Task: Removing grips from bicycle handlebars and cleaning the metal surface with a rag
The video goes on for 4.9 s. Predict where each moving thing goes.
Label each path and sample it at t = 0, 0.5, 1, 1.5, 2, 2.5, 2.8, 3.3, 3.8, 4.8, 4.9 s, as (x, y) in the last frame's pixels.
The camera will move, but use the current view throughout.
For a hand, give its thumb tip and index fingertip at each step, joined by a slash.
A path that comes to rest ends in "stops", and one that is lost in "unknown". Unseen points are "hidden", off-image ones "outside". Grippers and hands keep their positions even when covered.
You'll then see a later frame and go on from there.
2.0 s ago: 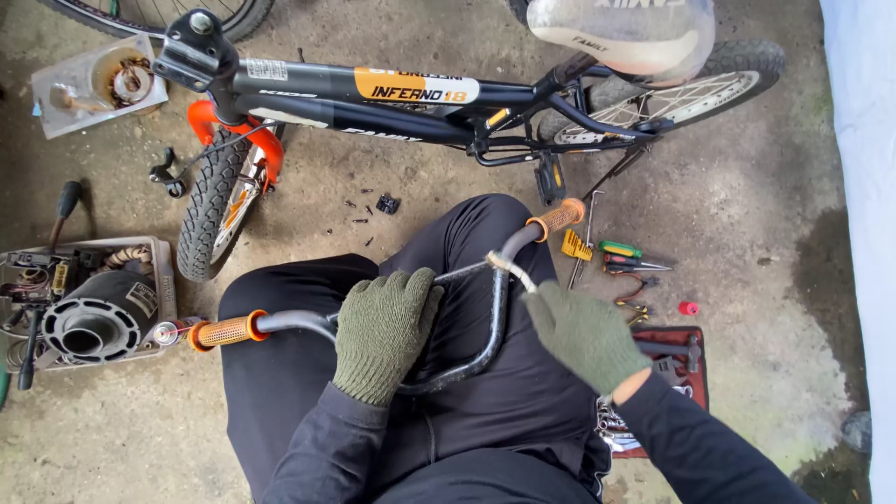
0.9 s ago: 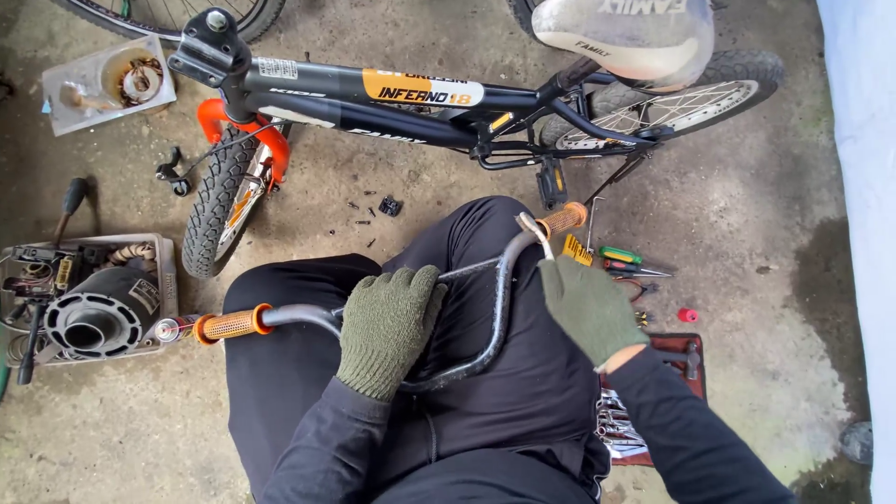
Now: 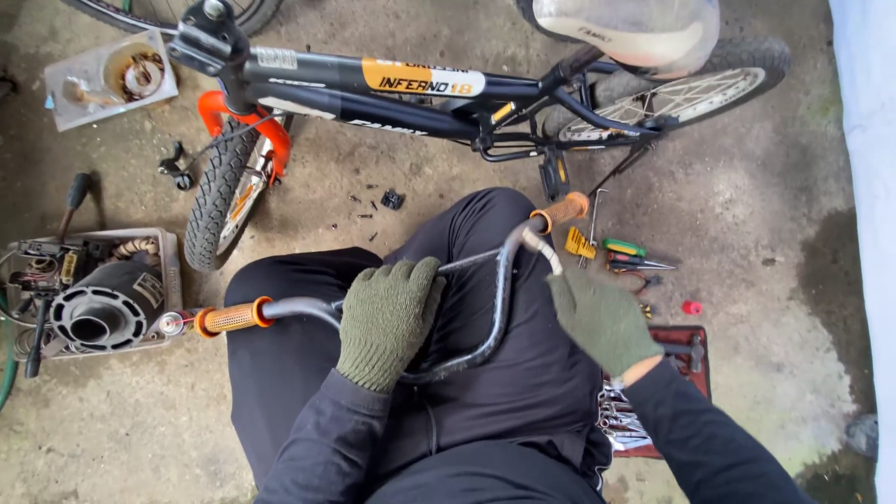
bicycle handlebar with orange grips: (427, 375) (428, 380) (418, 374) (405, 322) (402, 299) (403, 296) (404, 298) (399, 300) (399, 305) (408, 307) (407, 308)
white and green toothbrush: (550, 256) (537, 260) (533, 254) (523, 220) (549, 220) (532, 266) (525, 259) (535, 255) (556, 232) (534, 263) (485, 280)
left hand: (441, 289)/(435, 257) (438, 289)/(438, 267) (294, 314)/(326, 287) (228, 232)/(262, 263) (242, 262)/(278, 296) (241, 268)/(279, 302) (249, 269)/(285, 302) (252, 273)/(284, 308) (255, 272)/(283, 305) (261, 264)/(284, 297) (265, 265)/(286, 296)
right hand: (543, 277)/(567, 287) (532, 295)/(550, 289) (548, 293)/(546, 280) (527, 245)/(546, 254) (555, 260)/(571, 252) (544, 306)/(546, 289) (554, 308)/(539, 285) (541, 287)/(560, 301) (556, 253)/(574, 262) (532, 298)/(550, 305) (488, 315)/(503, 318)

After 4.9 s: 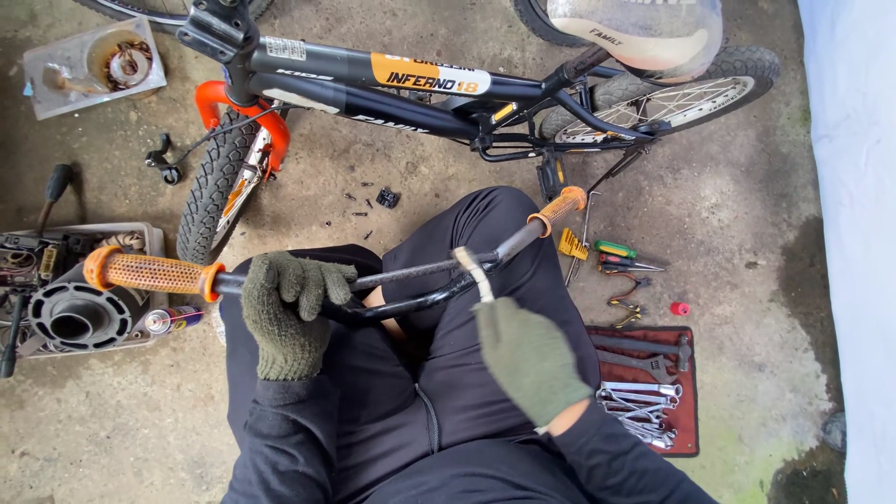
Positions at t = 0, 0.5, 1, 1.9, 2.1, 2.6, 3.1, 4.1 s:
bicycle handlebar with orange grips: (402, 307) (402, 311) (408, 308) (403, 308) (395, 314) (414, 313) (396, 315) (379, 310)
white and green toothbrush: (480, 279) (509, 266) (475, 269) (378, 301) (404, 288) (433, 276) (400, 292) (507, 251)
left hand: (257, 263)/(278, 295) (278, 264)/(299, 233) (286, 262)/(299, 223) (281, 259)/(297, 216) (278, 261)/(295, 217) (333, 257)/(355, 232) (336, 261)/(350, 254) (235, 217)/(267, 236)
right hand: (483, 314)/(498, 316) (517, 307)/(520, 272) (470, 309)/(478, 292) (386, 347)/(396, 334) (429, 328)/(413, 307) (483, 298)/(497, 298) (428, 341)/(419, 325) (504, 285)/(506, 268)

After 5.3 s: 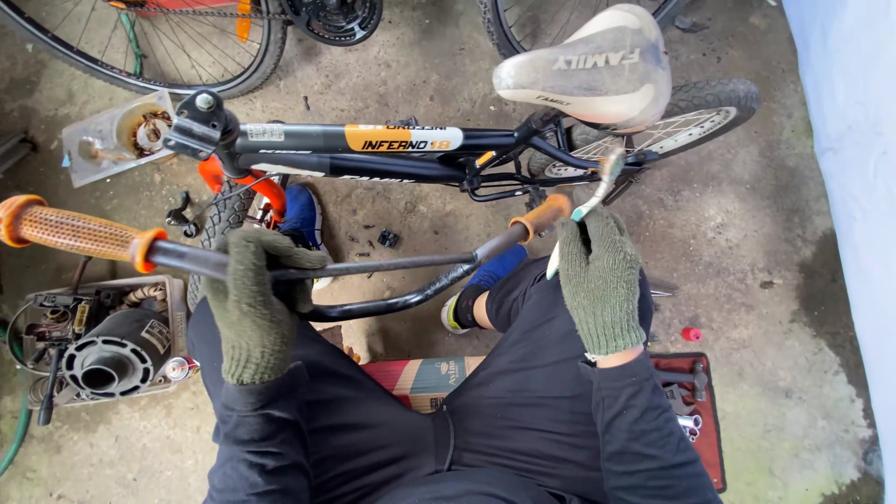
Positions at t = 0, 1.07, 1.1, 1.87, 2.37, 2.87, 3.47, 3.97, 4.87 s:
bicycle handlebar with orange grips: (367, 309) (292, 260) (289, 254) (287, 188) (270, 199) (258, 213) (264, 117) stops
white and green toothbrush: (591, 204) (531, 201) (531, 201) (525, 183) (522, 249) (678, 208) (622, 235) (534, 239) (539, 242)
left hand: (253, 230)/(261, 245) (114, 82)/(150, 104) (114, 76)/(150, 98) outside/(210, 24) (223, 95)/(224, 94) (171, 131)/(179, 128) (286, 148)/(264, 128) (511, 188)/(513, 158) (551, 219)/(554, 200)
right hand: (558, 223)/(574, 212) (505, 228)/(517, 211) (504, 228)/(515, 220) (506, 151)/(490, 165) (507, 248)/(501, 243) (650, 204)/(653, 201) (621, 242)/(620, 235) (530, 238)/(538, 250) (543, 252)/(549, 255)

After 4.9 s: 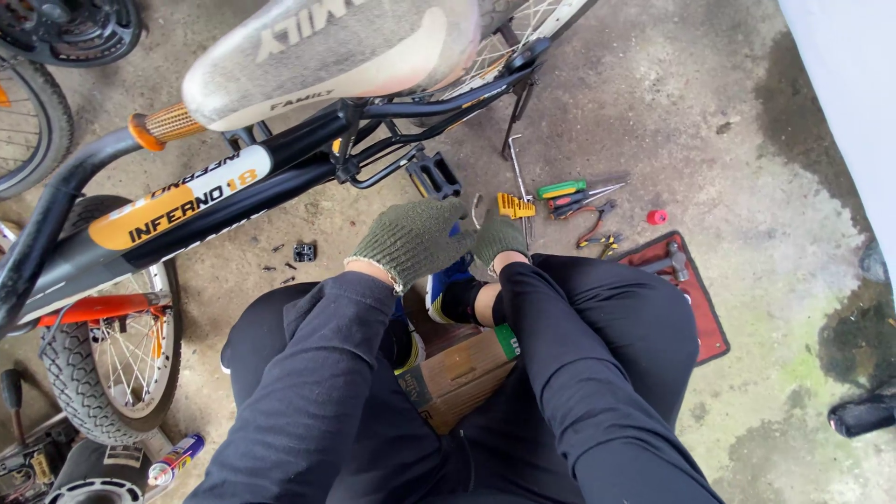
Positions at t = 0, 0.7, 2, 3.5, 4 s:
white and green toothbrush: (475, 214) (449, 223) stops
red fabric tool pouch: (689, 294) (689, 294) (649, 338) (617, 331) (619, 329)
left hand: (463, 236)/(460, 205) (468, 220)/(457, 203) (600, 307)/(594, 282) (545, 299)/(538, 293) (545, 297)/(539, 292)
right hand: (480, 231)/(489, 229) (587, 274)/(591, 246) (701, 367)/(712, 378) (584, 399)/(577, 404) (590, 394)/(583, 397)

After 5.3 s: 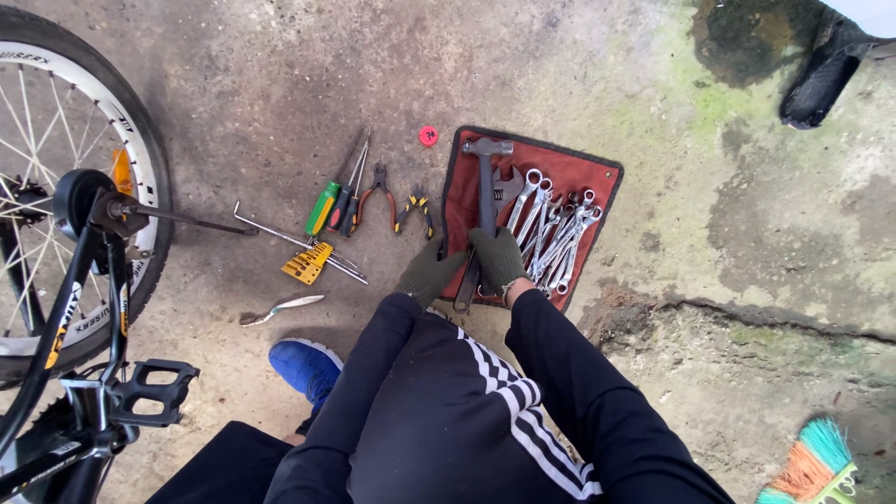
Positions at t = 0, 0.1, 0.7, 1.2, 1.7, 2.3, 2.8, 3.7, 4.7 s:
red fabric tool pouch: (529, 221) (530, 221) (526, 233) (518, 231) (507, 225) (501, 220) (485, 237) (367, 209) (395, 220)
ball-peen hammer: (486, 196) (485, 196) (508, 209) (520, 203) (515, 194) (526, 185) (525, 184) (498, 175) (469, 176)
dark adjustable wrench: (497, 207) (498, 207) (519, 212) (533, 206) (527, 200) (540, 182) (538, 178) (496, 196) (475, 207)
left hand: (463, 256)/(449, 243) (465, 249)/(452, 245) (466, 264)/(455, 262) (451, 247)/(446, 247) (460, 240)/(455, 232) (486, 242)/(482, 237) (482, 259)/(463, 237) (356, 230)/(353, 234) (391, 247)/(375, 241)
right hand: (463, 231)/(481, 237) (462, 233)/(482, 238) (490, 239)/(511, 243) (497, 235)/(518, 237) (490, 226)/(507, 234) (514, 225)/(532, 230) (523, 224)/(540, 219) (470, 214)/(486, 216) (426, 219)/(438, 213)

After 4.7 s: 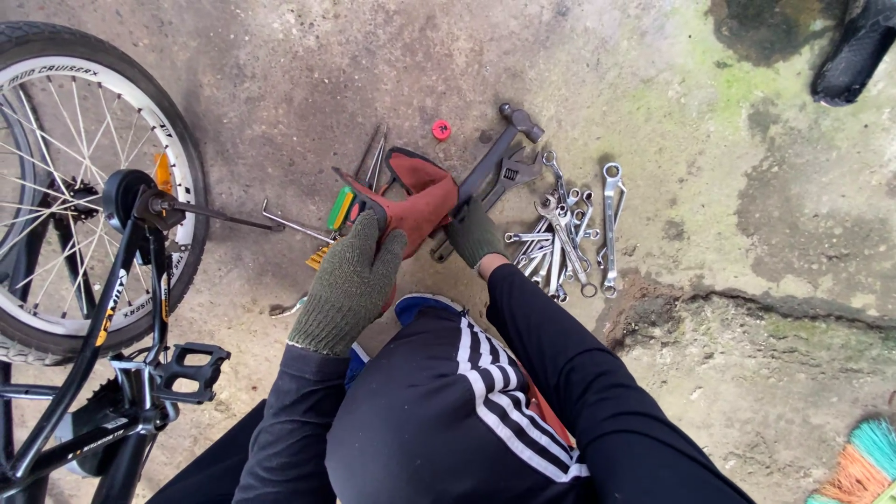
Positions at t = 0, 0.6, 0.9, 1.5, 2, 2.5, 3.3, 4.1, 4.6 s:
red fabric tool pouch: (409, 207) (379, 220) (408, 191) (485, 186) (487, 165) (488, 165) (498, 171) stops
ball-peen hammer: (484, 165) (515, 126) stops
dark adjustable wrench: (490, 196) (513, 207) (516, 220) stops
steel combination wrench: (567, 245) (567, 245) (558, 221) (569, 225) (536, 225) stops
left hand: (405, 233)/(390, 228) (353, 237)/(349, 216) (411, 232)/(410, 207) (467, 221)/(461, 194) (478, 211)/(475, 181) (472, 210)/(472, 182) (480, 218)/(482, 190) (497, 225)/(491, 204) (492, 231)/(485, 207)
right hand: (446, 212)/(458, 206) (488, 258)/(495, 251) (550, 244)/(577, 227) (564, 233)/(574, 231) (515, 214)/(519, 203) (520, 272)/(529, 267) (595, 239)/(617, 236) (550, 244)/(566, 246) (529, 212)/(546, 208)

